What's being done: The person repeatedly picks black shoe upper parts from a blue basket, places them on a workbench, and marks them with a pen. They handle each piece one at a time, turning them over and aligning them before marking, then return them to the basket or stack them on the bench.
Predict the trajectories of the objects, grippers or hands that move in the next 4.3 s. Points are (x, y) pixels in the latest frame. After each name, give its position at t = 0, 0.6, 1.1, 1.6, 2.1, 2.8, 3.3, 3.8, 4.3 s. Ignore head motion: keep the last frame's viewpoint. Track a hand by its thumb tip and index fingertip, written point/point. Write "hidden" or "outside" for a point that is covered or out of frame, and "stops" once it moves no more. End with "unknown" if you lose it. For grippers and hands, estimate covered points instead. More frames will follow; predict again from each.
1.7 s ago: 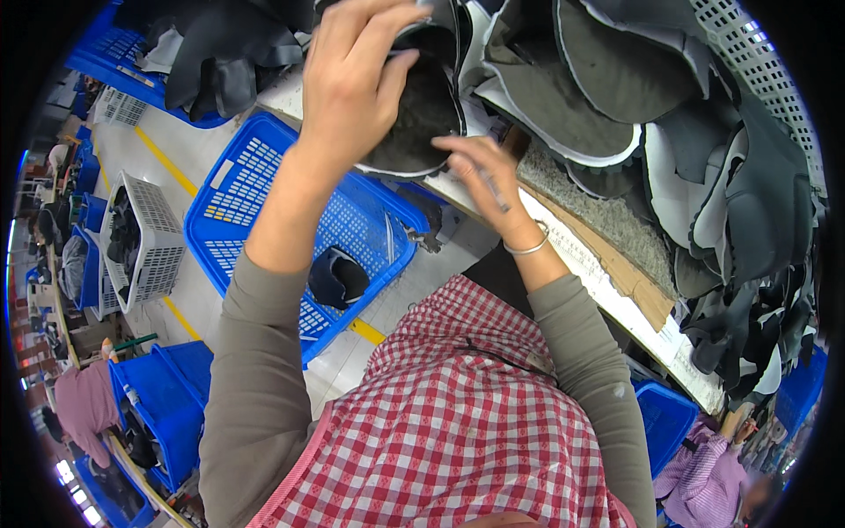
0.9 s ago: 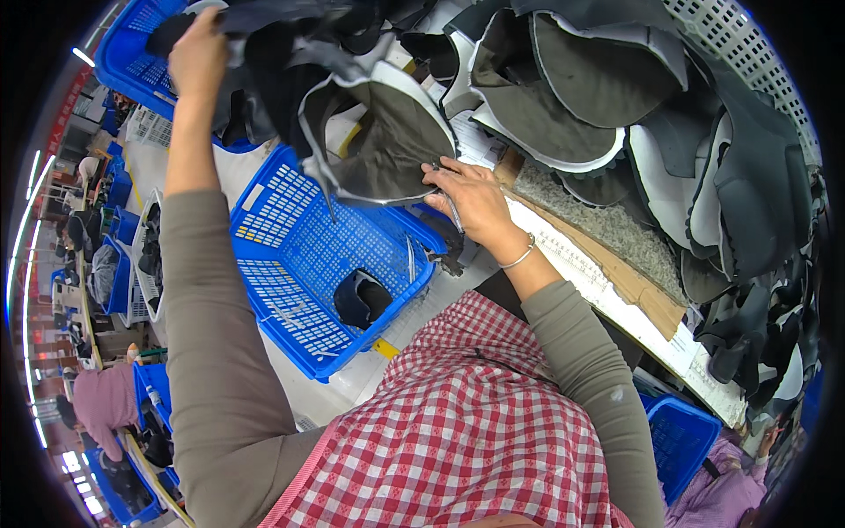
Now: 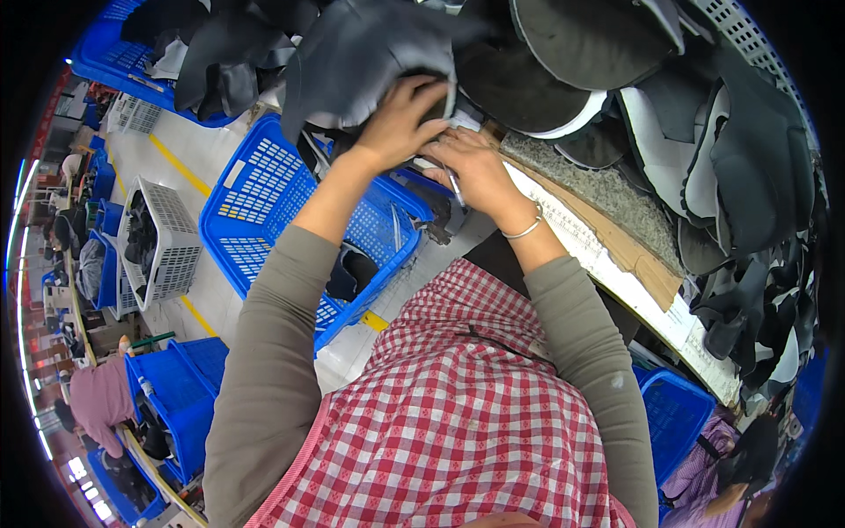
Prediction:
silver pen: (456, 186) (495, 156) (478, 127) (486, 118) (478, 127) (469, 138) (443, 160) (455, 242) (467, 294)
black shoe upper with olive lining: (346, 143) (377, 160) (376, 164) (380, 162) (362, 160) hidden hidden hidden hidden
black leather shoe upper: (370, 59) (379, 90) (385, 102) (387, 96) (378, 82) (401, 24) (415, 75) (442, 50) (431, 78)
black shoe upper with notched edge: (759, 158) (759, 158) (759, 158) (759, 158) (759, 158) (759, 158) (759, 158) (759, 158) (693, 310)
right hand: (432, 171)/(430, 152) (443, 139)/(435, 142) (433, 128)/(446, 127) (440, 124)/(446, 127) (454, 123)/(449, 137) (450, 132)/(446, 144) (437, 137)/(432, 127) (432, 257)/(446, 272) (446, 284)/(457, 294)

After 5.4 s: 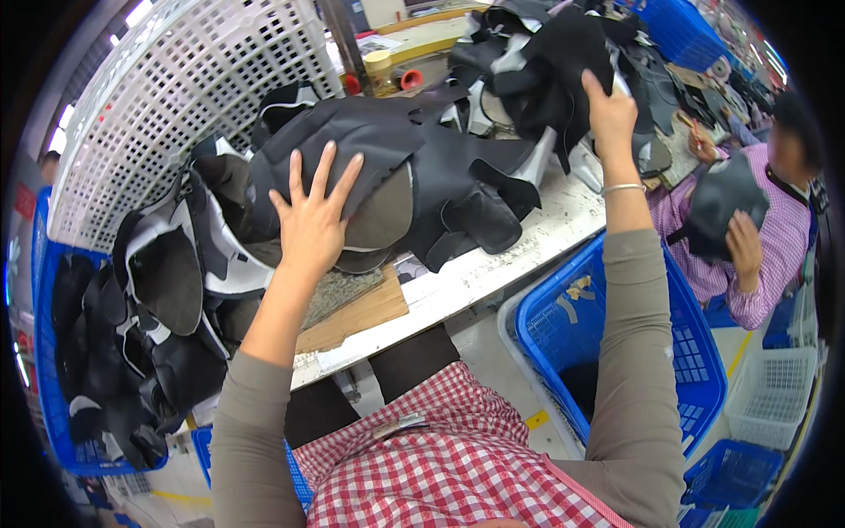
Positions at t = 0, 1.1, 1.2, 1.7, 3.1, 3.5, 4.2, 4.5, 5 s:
silver pen: hidden hidden hidden (240, 412) (240, 408) (244, 414) (297, 402) (362, 248) (406, 252)
black shoe upper with olive and white lining: (325, 475) (325, 475) (325, 475) (325, 475) (329, 464) (261, 474) (173, 413) (272, 266) (294, 269)
black shoe upper with notched edge: (343, 165) (367, 180) stops
black shoe upper with white-edged lining: (554, 79) (442, 82) hidden hidden hidden hidden hidden hidden hidden
left hand: (340, 210)/(359, 159) (345, 492)/(343, 489) (355, 490)/(354, 491) (341, 480)/(345, 479) (325, 479)/(329, 483) (262, 518)/(259, 516) (76, 440)/(66, 427) (298, 372)/(293, 367) (278, 319)/(303, 303)
right hand: (580, 71)/(589, 74) (454, 75)/(453, 75) (339, 185)/(342, 188) (243, 413)/(236, 421) (253, 409)/(246, 420) (242, 425)/(230, 427) (239, 414)/(235, 385) (299, 247)/(305, 252) (357, 232)/(350, 234)

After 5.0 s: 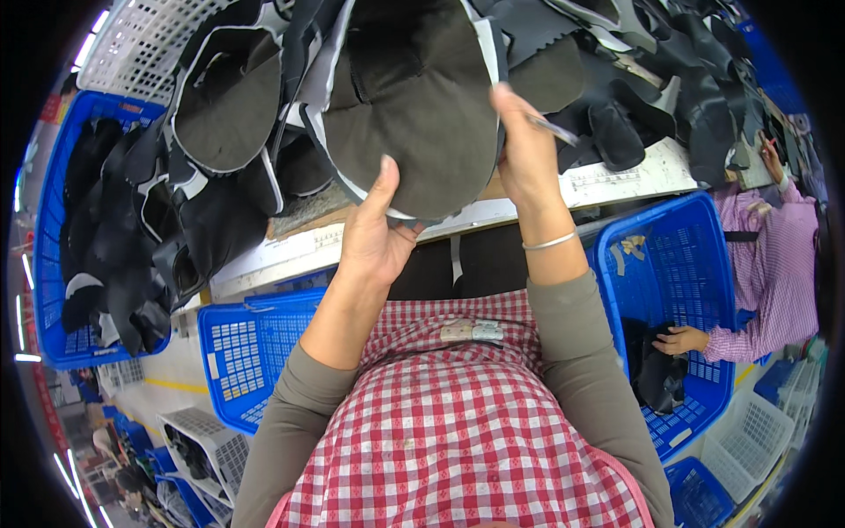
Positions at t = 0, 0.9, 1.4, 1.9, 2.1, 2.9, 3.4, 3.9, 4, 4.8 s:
silver pen: (548, 127) (523, 214) (637, 258) (571, 204) (569, 203) (562, 197) (538, 228) hidden hidden hidden
black shoe upper with olive and white lining: (407, 112) (439, 73) (435, 58) (440, 88) (435, 86) (432, 94) (367, 102) (347, 96) (366, 109) (406, 151)
left hand: (380, 159)/(406, 153) (404, 163)/(389, 144) (418, 147)/(393, 113) (470, 150)/(461, 139) (469, 153)/(460, 140) (458, 153)/(449, 138) (275, 164)/(279, 133) (254, 185)/(265, 159) (269, 187)/(272, 158) (310, 197)/(319, 171)
right hand: (504, 89)/(484, 92) (487, 137)/(503, 119) (593, 227)/(565, 215) (502, 162)/(528, 178) (500, 160)/(527, 178) (499, 164)/(521, 180) (535, 206)/(536, 210) (485, 150)/(489, 142) (490, 166)/(488, 145) (494, 162)/(496, 151)

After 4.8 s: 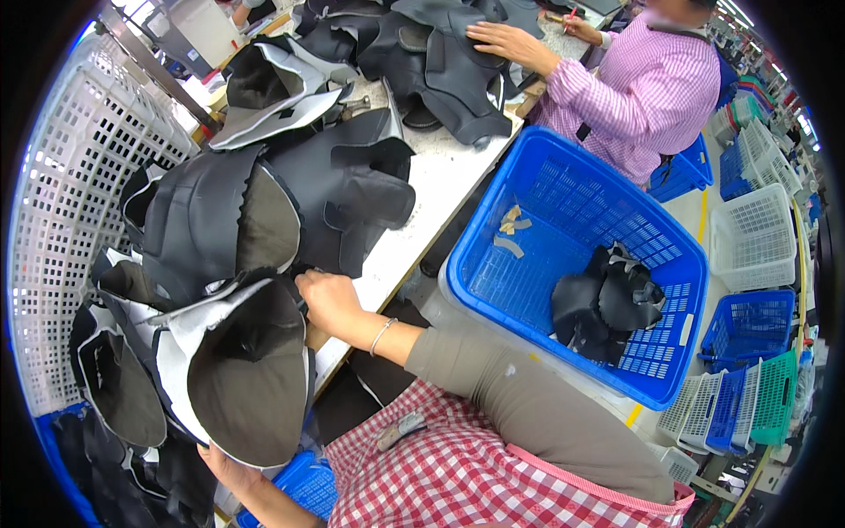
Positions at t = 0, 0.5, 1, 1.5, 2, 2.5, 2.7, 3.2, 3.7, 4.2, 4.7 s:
black shoe upper with olive and white lining: (238, 363) (236, 369) (238, 371) (266, 377) (302, 402) (333, 432) (293, 454) (202, 369) (218, 383) (229, 377) (241, 376)
left hand: (214, 432)/(207, 409) (210, 433)/(206, 413) (222, 438)/(212, 422) (233, 425)/(222, 411) (289, 463)/(277, 453) (283, 431)/(284, 421) (257, 459)/(233, 437) (235, 440)/(230, 434) (255, 447)/(242, 439) (275, 456)/(270, 452) (269, 466)/(259, 461)
right hand: (314, 298)/(308, 290) (311, 300)/(307, 298) (305, 292)/(303, 291) (318, 308)/(308, 298) (307, 331)/(289, 329) (340, 479)/(316, 484) (347, 506)/(324, 513) (328, 409)/(306, 396) (292, 446)/(280, 429) (277, 409)/(294, 405) (268, 444)/(286, 432)

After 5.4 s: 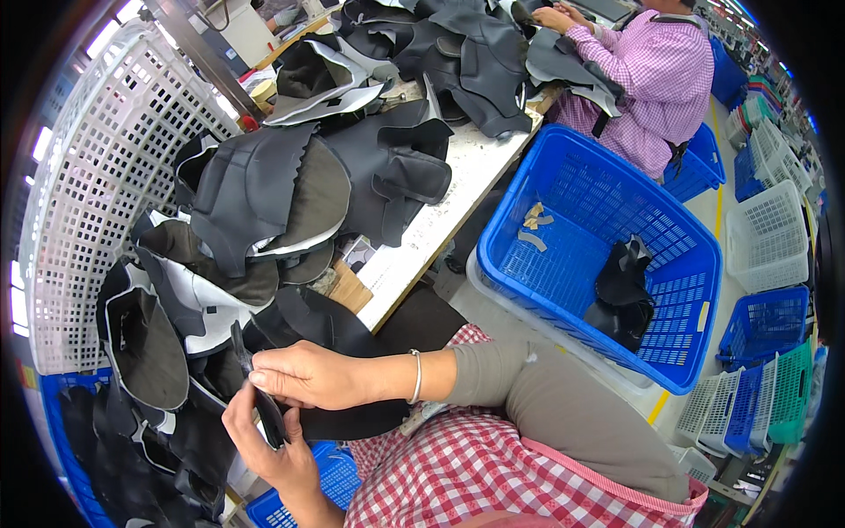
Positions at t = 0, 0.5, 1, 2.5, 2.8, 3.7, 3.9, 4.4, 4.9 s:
black shoe upper with olive and white lining: (317, 356) (359, 367) (328, 371) (369, 355) (341, 343) (385, 350) (368, 369) (276, 298) (281, 310)
left hand: (293, 402)/(242, 383) (287, 418)/(274, 399) (269, 361)/(276, 360) (286, 407)/(287, 353) (244, 309)/(301, 300) (309, 388)/(318, 341) (308, 421)/(285, 368) (291, 372)/(284, 358) (290, 391)/(276, 383)
right hand: (254, 379)/(279, 389) (279, 392)/(300, 401) (305, 345)/(321, 364) (334, 379)/(341, 362) (363, 247)/(329, 257) (419, 194)/(421, 247) (411, 196)/(388, 223) (410, 222)/(378, 245) (381, 365)/(365, 363)

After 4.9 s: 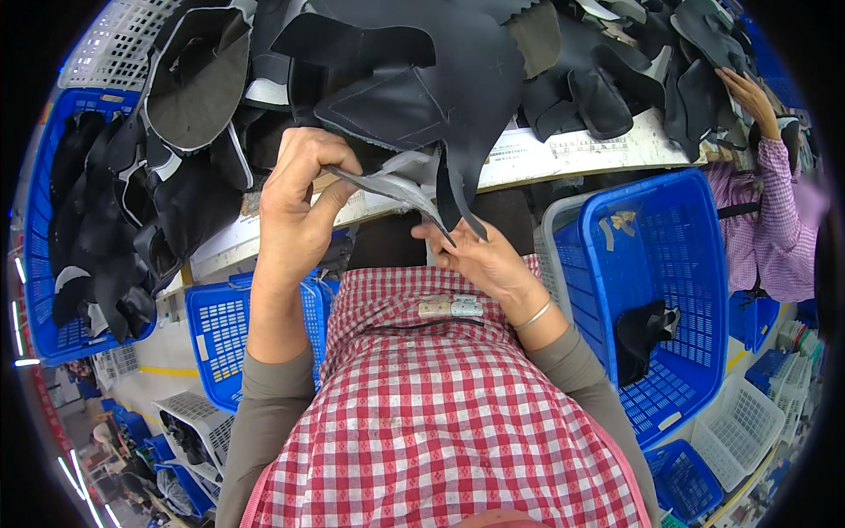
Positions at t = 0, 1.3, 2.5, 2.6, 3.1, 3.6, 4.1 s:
black shoe upper with olive and white lining: (403, 106) (418, 97) (402, 52) (394, 54) (360, 49) (372, 59) (366, 94)
left hand: (351, 194)/(349, 173) (355, 188)/(350, 170) (407, 270)/(424, 234) (427, 294)/(442, 244) (310, 148)/(291, 118) (363, 134)/(367, 120) (350, 152)/(363, 132)
right hand: (454, 232)/(436, 218) (466, 125)/(463, 114) (375, 62)/(389, 60) (371, 64)/(385, 61) (388, 71)/(402, 63) (388, 125)/(393, 105) (402, 131)/(386, 117)

